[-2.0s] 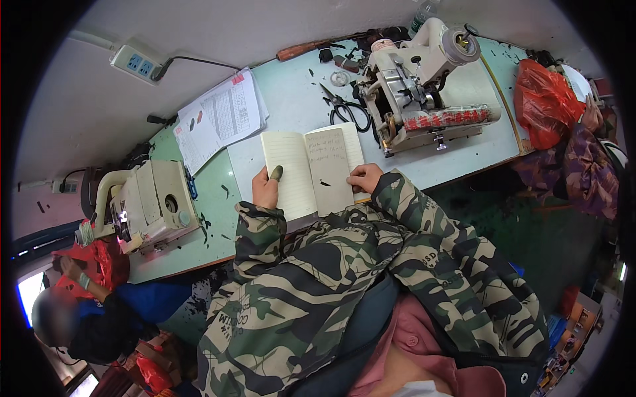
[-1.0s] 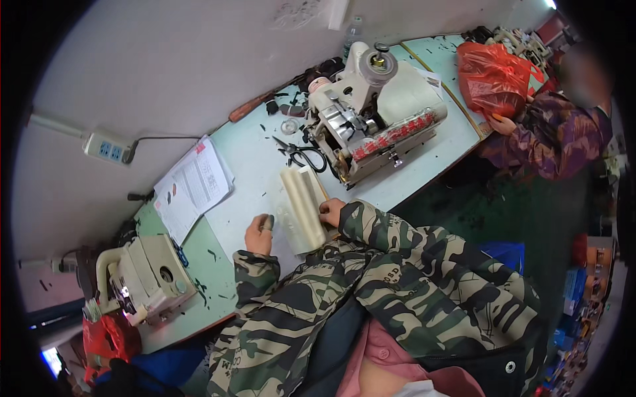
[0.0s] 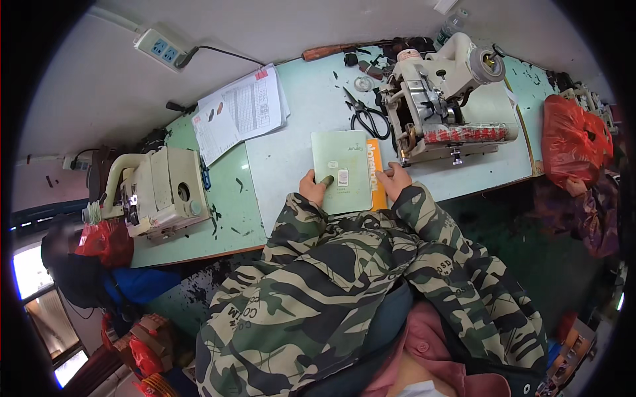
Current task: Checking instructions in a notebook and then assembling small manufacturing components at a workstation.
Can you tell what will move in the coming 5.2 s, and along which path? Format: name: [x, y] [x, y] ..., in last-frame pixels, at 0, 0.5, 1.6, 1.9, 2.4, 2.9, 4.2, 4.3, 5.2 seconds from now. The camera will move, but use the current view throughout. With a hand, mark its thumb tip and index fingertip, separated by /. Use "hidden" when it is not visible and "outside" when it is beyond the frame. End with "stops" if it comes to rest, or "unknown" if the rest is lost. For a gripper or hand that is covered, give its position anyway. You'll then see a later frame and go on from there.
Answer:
pale green notebook: [342, 172] [320, 148] [390, 159] [390, 159] [382, 158] [355, 162] [357, 162] [365, 165] [358, 153]
orange and white notebook: [375, 174] [374, 159] [357, 191] stops
black pen: hidden hidden hidden hidden hidden [343, 173] [394, 169] [387, 173] [378, 168]
left hand: [329, 179]/[325, 172] [319, 165]/[312, 148] [343, 190]/[325, 160] [342, 208]/[335, 168] [338, 208]/[327, 177] [353, 206]/[345, 180] [326, 195]/[324, 183] [330, 195]/[326, 179] [348, 198]/[333, 171]
right hand: [377, 174]/[389, 163] [365, 166]/[364, 160] [364, 153]/[356, 152] [360, 145]/[350, 153] [366, 143]/[355, 155] [373, 144]/[361, 149] [390, 176]/[390, 175] [386, 180]/[388, 180] [368, 185]/[366, 178]

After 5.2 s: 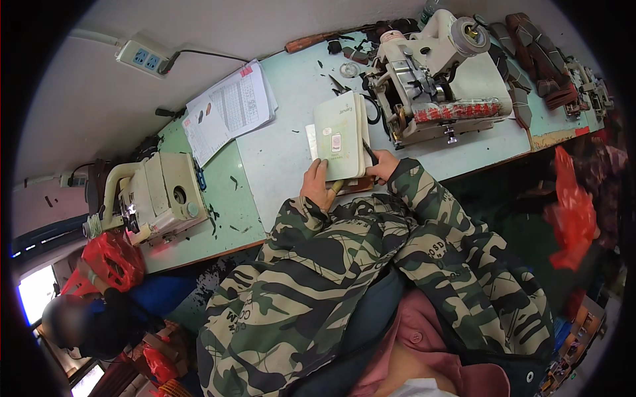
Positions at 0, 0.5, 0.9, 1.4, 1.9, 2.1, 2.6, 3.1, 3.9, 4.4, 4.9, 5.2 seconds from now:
pale green notebook: [340, 137] [322, 143] [293, 141] [251, 105] [277, 61] [304, 46] stops
orange and white notebook: [353, 185] [353, 185] [353, 185] [353, 185] [353, 185] [353, 185] [353, 185] [353, 185] [353, 185] [353, 185] [361, 168] [363, 160]
black pen: [371, 154] [375, 151] [377, 151] [342, 129] [355, 101] [357, 115] [372, 154] [364, 132] [377, 163] [385, 169] [397, 178] [392, 162]
printed table sheet with pink corner mark: [242, 100] [242, 100] [242, 100] [242, 100] [242, 100] [242, 100] [261, 113] [285, 104] [344, 88] stops
small sheet with shoe pictures: [206, 130] [206, 130] [206, 130] [206, 130] [206, 130] [206, 130] [206, 130] [234, 129] [282, 129] [254, 154] [285, 107] [297, 105]
left hand: [342, 186]/[325, 160] [344, 187]/[328, 155] [330, 170]/[314, 157] [266, 136]/[266, 129] [280, 121]/[276, 116] [255, 119]/[242, 110] [254, 88]/[252, 76] [283, 65]/[280, 61] [275, 152]/[248, 141] [236, 134]/[238, 129] [315, 124]/[309, 104] [361, 211]/[348, 171]
right hand: [361, 171]/[360, 164] [366, 164]/[366, 167] [367, 165]/[366, 164] [331, 144]/[335, 143] [344, 115]/[347, 113] [346, 126]/[357, 120] [361, 164]/[367, 162] [349, 145]/[352, 144] [368, 178]/[383, 173] [378, 182]/[381, 177] [391, 187]/[392, 180] [381, 170]/[381, 168]

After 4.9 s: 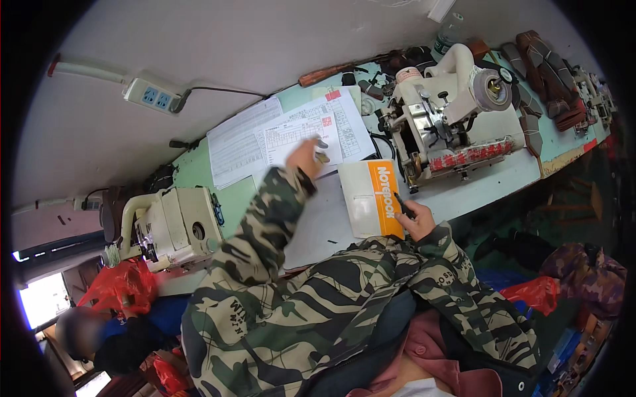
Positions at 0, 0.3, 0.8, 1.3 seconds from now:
orange and white notebook: [372, 198] [373, 191] [349, 180] [323, 171]
black pen: [404, 206] [400, 191] [369, 184] [351, 189]
left hand: [327, 157]/[320, 138] [372, 237]/[359, 201] [347, 223]/[337, 198] [315, 205]/[317, 196]
right hand: [399, 215]/[400, 208] [389, 199]/[390, 197] [362, 190]/[358, 192] [348, 192]/[344, 199]

